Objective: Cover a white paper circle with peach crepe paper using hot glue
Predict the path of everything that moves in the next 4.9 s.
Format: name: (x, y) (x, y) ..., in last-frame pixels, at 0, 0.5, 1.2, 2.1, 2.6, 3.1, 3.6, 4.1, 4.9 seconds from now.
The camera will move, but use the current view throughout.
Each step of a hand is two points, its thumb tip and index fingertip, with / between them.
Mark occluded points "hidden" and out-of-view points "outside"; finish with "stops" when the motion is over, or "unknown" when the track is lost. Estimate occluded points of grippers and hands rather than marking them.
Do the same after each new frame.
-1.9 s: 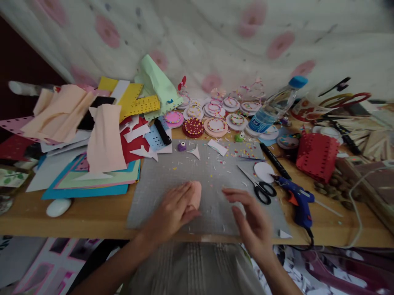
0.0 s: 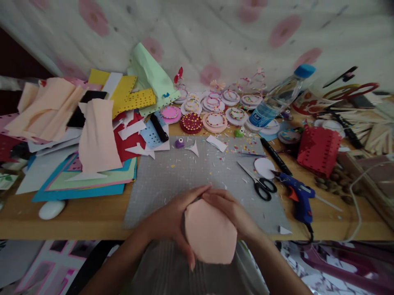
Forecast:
peach crepe-paper-covered disc: (209, 233) (205, 210) (189, 188) (196, 189) (196, 191) (196, 193) (202, 218) (197, 219) (201, 180)
white paper circle: (265, 167) (265, 167) (265, 167) (227, 201) (224, 217) (224, 200) (239, 182) (236, 185) (223, 200)
left hand: (195, 278)/(209, 185) (209, 247)/(204, 189) (177, 177)/(184, 171) (190, 174)/(191, 176) unknown
right hand: (204, 194)/(203, 202) (244, 178)/(239, 178) (257, 165)/(255, 157) (224, 199)/(212, 187) (217, 224)/(209, 209) (221, 196)/(221, 195) (236, 178)/(238, 185) (236, 185)/(236, 190) (223, 201)/(218, 195)

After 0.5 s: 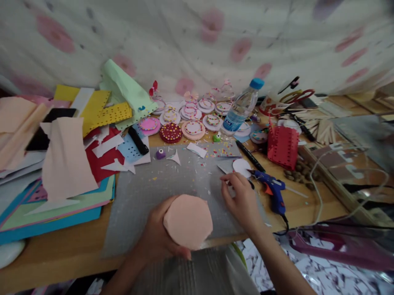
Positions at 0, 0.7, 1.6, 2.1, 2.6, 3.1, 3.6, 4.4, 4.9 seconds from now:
peach crepe-paper-covered disc: (188, 221) (172, 201) (178, 202) (177, 204) (177, 206) (183, 232) (178, 234) (180, 192) (179, 223)
white paper circle: (242, 168) (242, 168) (202, 211) (200, 229) (201, 210) (213, 190) (211, 193) (202, 210) (218, 224)
left hand: (192, 261)/(186, 200) (156, 193)/(165, 184) (169, 187)/(171, 189) unknown
right hand: (223, 183)/(220, 183) (236, 168)/(233, 160) (201, 209)/(185, 200) (196, 236)/(182, 224) (197, 206)/(198, 206) (209, 186)/(214, 192) (210, 193)/(213, 197) (201, 211)/(197, 205) (210, 218)/(211, 217)

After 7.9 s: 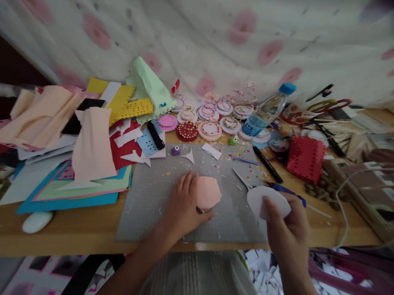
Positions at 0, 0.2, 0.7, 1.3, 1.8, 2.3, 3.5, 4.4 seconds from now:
peach crepe-paper-covered disc: (207, 193) (210, 194) (200, 209) (187, 206) (189, 233) (199, 208) (199, 207) (200, 220)
white paper circle: (268, 202) (254, 205) (231, 217) (233, 215) (210, 215) (219, 196) (220, 194) hidden
left hand: (212, 212)/(200, 176) (214, 209)/(205, 174) (207, 225)/(197, 185) (191, 222)/(181, 183) (194, 245)/(192, 199) (202, 221)/(201, 187) (201, 228)/(194, 186) unknown
right hand: (266, 199)/(267, 200) (252, 199)/(253, 198) (232, 210)/(231, 208) (227, 208)/(228, 208) (206, 204)/(203, 205) (218, 185)/(219, 189) (218, 189)/(217, 188) (226, 191)/(224, 197)

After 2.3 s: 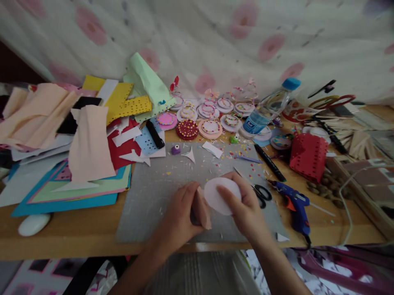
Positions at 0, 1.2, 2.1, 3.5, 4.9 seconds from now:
peach crepe-paper-covered disc: (201, 208) (201, 207) (202, 221) (204, 202) (190, 205)
white paper circle: (222, 196) (222, 193) hidden hidden (209, 201)
right hand: (221, 185)/(222, 189) (221, 189)/(220, 188) (230, 190)/(228, 197) (209, 214)/(203, 209) (236, 181)/(236, 179)

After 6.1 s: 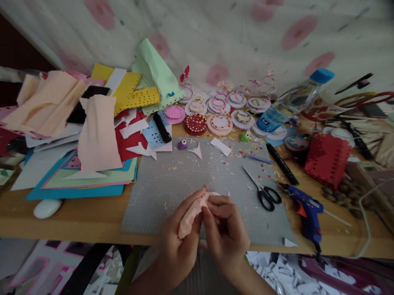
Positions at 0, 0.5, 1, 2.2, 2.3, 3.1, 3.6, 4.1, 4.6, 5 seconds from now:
peach crepe-paper-covered disc: (193, 213) (190, 210) (187, 208) (182, 206) (181, 206) (183, 195) (195, 207) (191, 204) (192, 190) (187, 182)
torn peach crepe paper scrap: hidden hidden hidden (203, 215) (204, 215) (212, 212) (218, 211) (213, 210) (224, 184) (230, 168)
left hand: (198, 213)/(206, 192) (189, 215)/(192, 182) (190, 205)/(198, 198) (178, 203)/(186, 192) (183, 203)/(188, 194) (167, 180)/(182, 172) (190, 195)/(203, 180) (182, 183)/(197, 178) (206, 206)/(208, 184) (173, 195)/(187, 190)
right hand: (206, 210)/(206, 215) (201, 216)/(205, 197) (194, 212)/(187, 215) (189, 214)/(198, 216) (191, 212)/(195, 222) (211, 210)/(209, 212) (206, 204)/(210, 215) (218, 188)/(211, 200) (256, 174)/(255, 200) (229, 181)/(233, 161)

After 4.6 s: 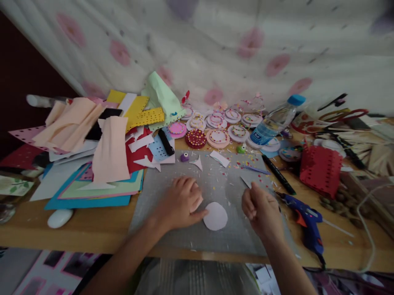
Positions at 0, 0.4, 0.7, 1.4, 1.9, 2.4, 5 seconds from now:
torn peach crepe paper scrap: (225, 194) (230, 179) (232, 166) stops
white earbud case: (60, 218) (60, 218) (60, 218) (155, 224) (194, 211) (199, 200) (111, 235)
left hand: (207, 213)/(208, 193) (178, 202)/(189, 198) (112, 219)/(116, 198) (130, 231)/(136, 209) (183, 219)/(177, 200) (177, 208)/(178, 194) (96, 240)/(106, 220)
right hand: (251, 182)/(252, 207) (227, 189)/(230, 171) (294, 189)/(291, 188) (162, 263)/(164, 231) (200, 221)/(198, 212) (202, 213)/(208, 204) unknown

